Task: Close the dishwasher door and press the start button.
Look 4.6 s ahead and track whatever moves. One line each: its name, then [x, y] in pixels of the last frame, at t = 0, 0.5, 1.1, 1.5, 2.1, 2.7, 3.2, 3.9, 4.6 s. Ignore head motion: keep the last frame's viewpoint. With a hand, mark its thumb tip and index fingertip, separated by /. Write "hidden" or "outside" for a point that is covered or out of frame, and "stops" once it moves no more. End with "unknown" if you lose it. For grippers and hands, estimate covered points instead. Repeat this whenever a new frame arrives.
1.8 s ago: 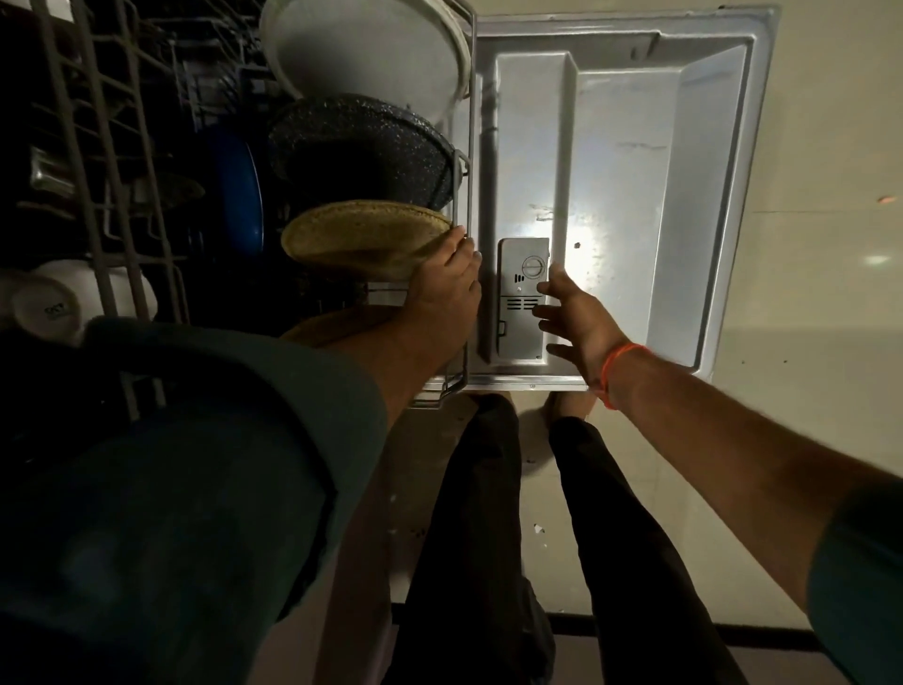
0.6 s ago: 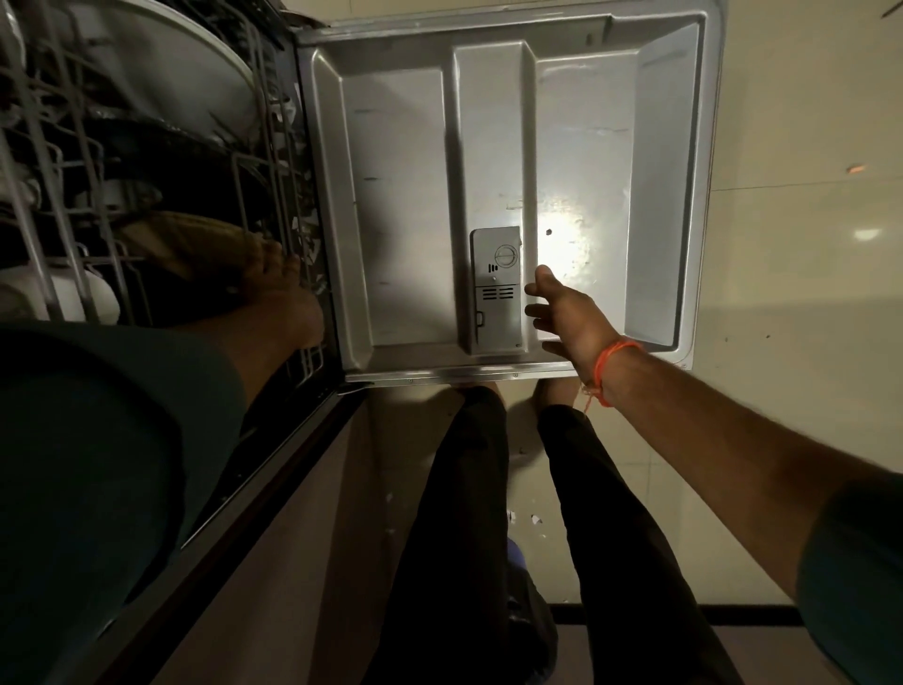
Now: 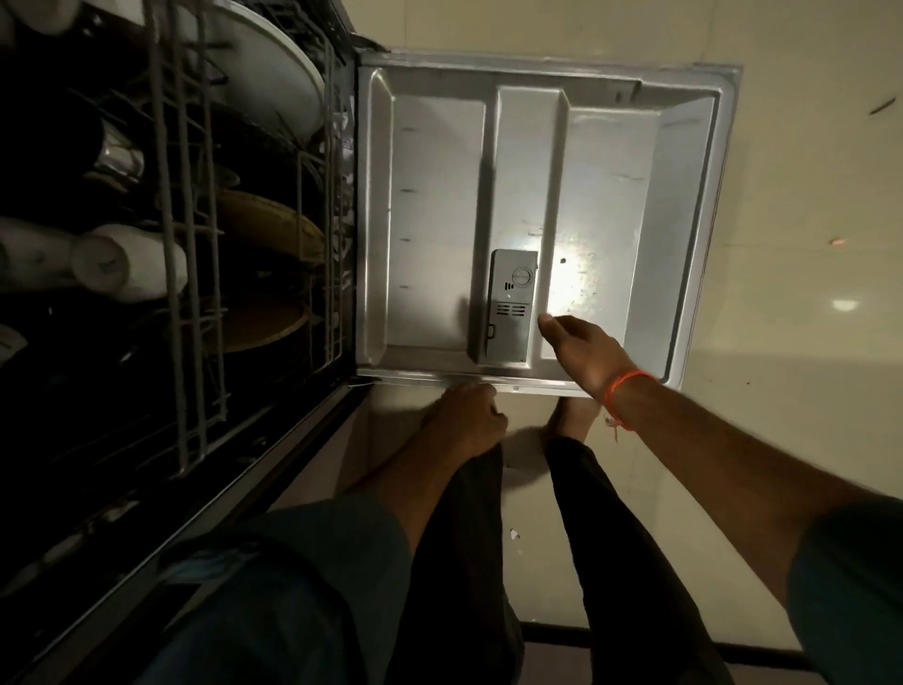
dishwasher door: [533, 226] [533, 226] [533, 226] [533, 226] [533, 226] [533, 226] [533, 226] [533, 226] [615, 250]
left hand: [498, 418]/[494, 401] [498, 371]/[482, 360] [793, 520]/[751, 470] [628, 436]/[594, 418] [737, 428]/[685, 408] [869, 366]/[798, 350] [825, 413]/[786, 413] [739, 304]/[742, 303] [662, 373]/[656, 350]
right hand: [543, 311]/[539, 322] [648, 367]/[629, 367] [728, 399]/[719, 385] [672, 363]/[664, 342] [818, 303]/[790, 298] [833, 306]/[810, 302] [815, 300]/[795, 296] [743, 146]/[744, 152] [690, 151]/[688, 169]

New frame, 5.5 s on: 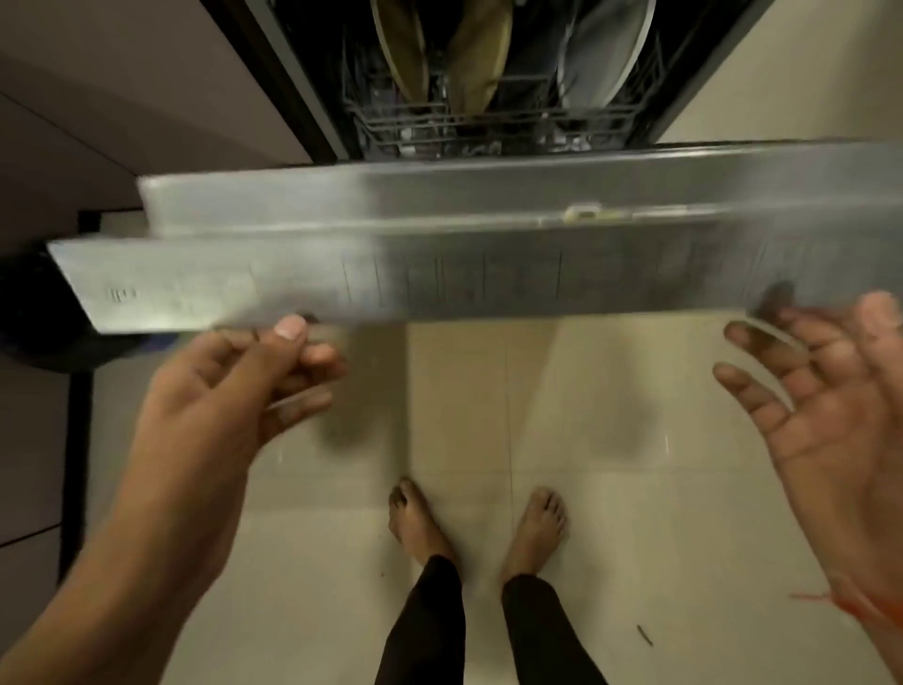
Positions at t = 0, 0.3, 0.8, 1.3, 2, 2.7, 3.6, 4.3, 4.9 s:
dishwasher door: [487, 240] [479, 15] outside outside outside outside outside stops
left hand: [290, 326]/[304, 339] [206, 13]/[211, 43] outside outside outside outside outside outside unknown
right hand: [887, 308]/[800, 308] outside outside unknown

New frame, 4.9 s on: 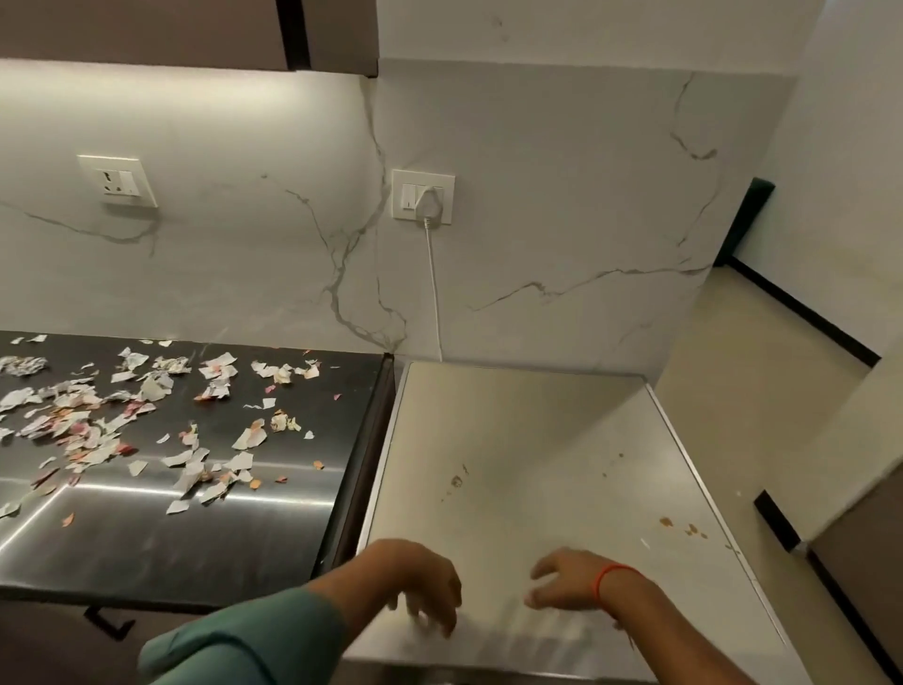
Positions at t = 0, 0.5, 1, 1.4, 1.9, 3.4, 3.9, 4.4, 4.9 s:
left hand: [450, 622]/[457, 595] [397, 299]/[390, 245] [405, 254]/[402, 196] [428, 318]/[422, 261] [429, 439]/[419, 381] outside/[391, 602] [373, 681]/[390, 605] [368, 680]/[389, 604] outside/[388, 607]
right hand: [526, 594]/[532, 567] [463, 375]/[468, 354] [490, 405]/[490, 383] [472, 420]/[474, 399] [433, 450]/[440, 431] outside outside outside outside

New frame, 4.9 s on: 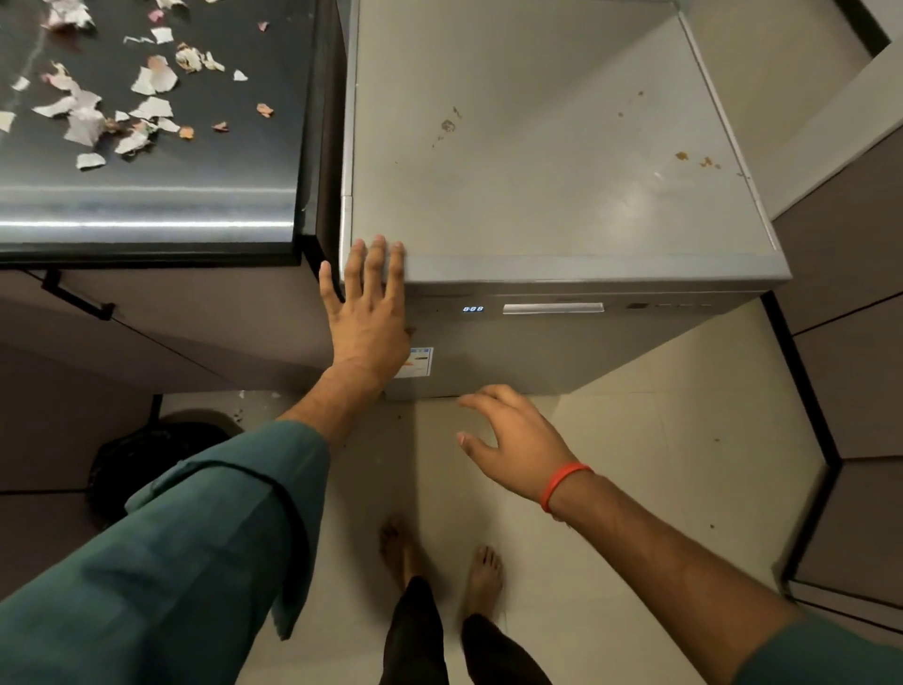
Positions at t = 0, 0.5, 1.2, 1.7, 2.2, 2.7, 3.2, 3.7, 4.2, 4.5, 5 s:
left hand: [403, 326]/[392, 242] [409, 313]/[391, 243] [409, 313]/[390, 244] [407, 314]/[391, 245] [410, 317]/[393, 245] [396, 340]/[394, 251] [450, 392]/[431, 324] [544, 429]/[511, 375] [632, 434]/[598, 373] [614, 420]/[579, 362] [641, 420]/[601, 364]
right hand: [461, 430]/[460, 394] [495, 363]/[493, 307] [494, 367]/[507, 275] [494, 375]/[505, 277] [491, 377]/[503, 275] [484, 379]/[501, 274] [520, 402]/[533, 333] [640, 359]/[664, 329] [687, 305]/[687, 320] [691, 294]/[670, 308] [743, 260]/[727, 263]

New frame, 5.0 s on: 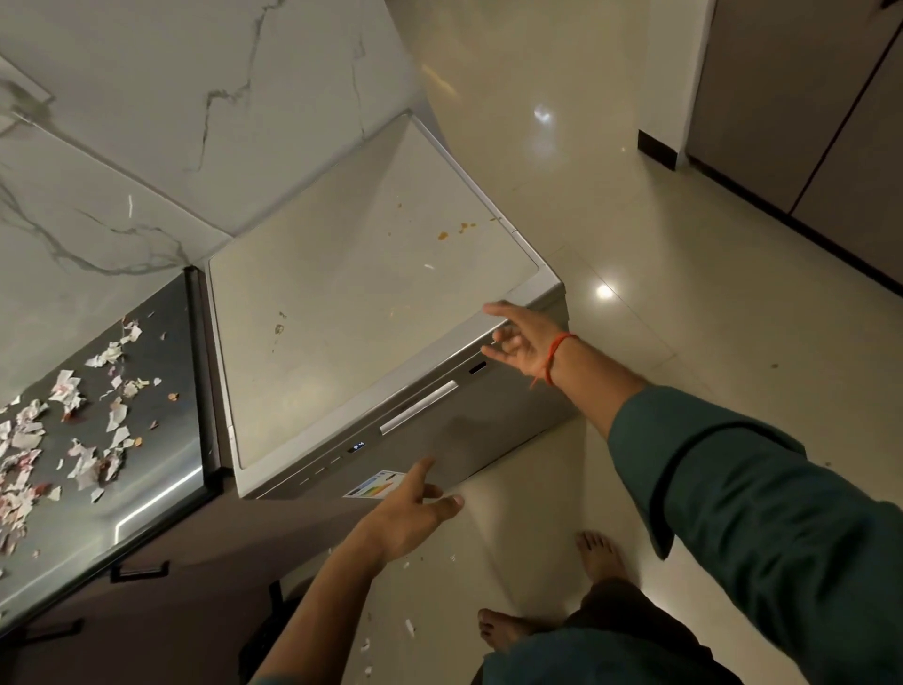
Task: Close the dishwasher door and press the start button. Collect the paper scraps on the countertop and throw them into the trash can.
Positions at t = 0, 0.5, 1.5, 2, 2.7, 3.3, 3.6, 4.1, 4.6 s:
left hand: [461, 498]/[437, 454] [467, 493]/[446, 453] [388, 539]/[361, 506] [302, 567]/[270, 542] [177, 635]/[152, 616] [122, 653]/[100, 642] [94, 646]/[70, 642] [102, 598]/[79, 599] [32, 579]/outside
right hand: [483, 315]/[485, 317] [497, 322]/[498, 326] [394, 424]/[395, 429] [302, 468]/[306, 472] [167, 597]/[177, 587] [107, 604]/[116, 559] [71, 578]/[78, 540] [80, 520]/[85, 482] [114, 450]/[122, 402]

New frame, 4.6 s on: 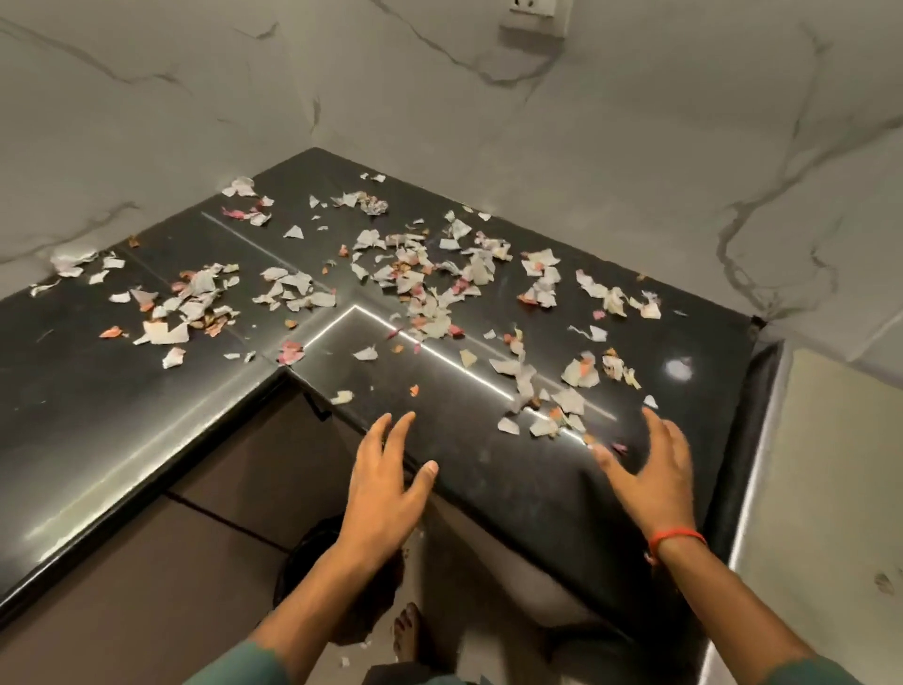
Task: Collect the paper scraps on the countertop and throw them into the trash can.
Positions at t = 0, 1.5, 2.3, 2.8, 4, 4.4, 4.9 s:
paper scraps: [487, 318] [512, 367] [510, 358] [508, 364] [519, 374] [520, 369] [529, 378]
left hand: [431, 461]/[408, 411] [525, 399]/[500, 340] [504, 377]/[506, 332] [463, 303]/[447, 280] [501, 348]/[512, 328] [498, 382]/[496, 345] [509, 423]/[506, 351]
right hand: [596, 447]/[643, 410] [547, 386]/[577, 369] [547, 388]/[579, 371] [549, 389]/[580, 372] [552, 390]/[580, 375] [551, 390]/[578, 372] [608, 367]/[636, 348]

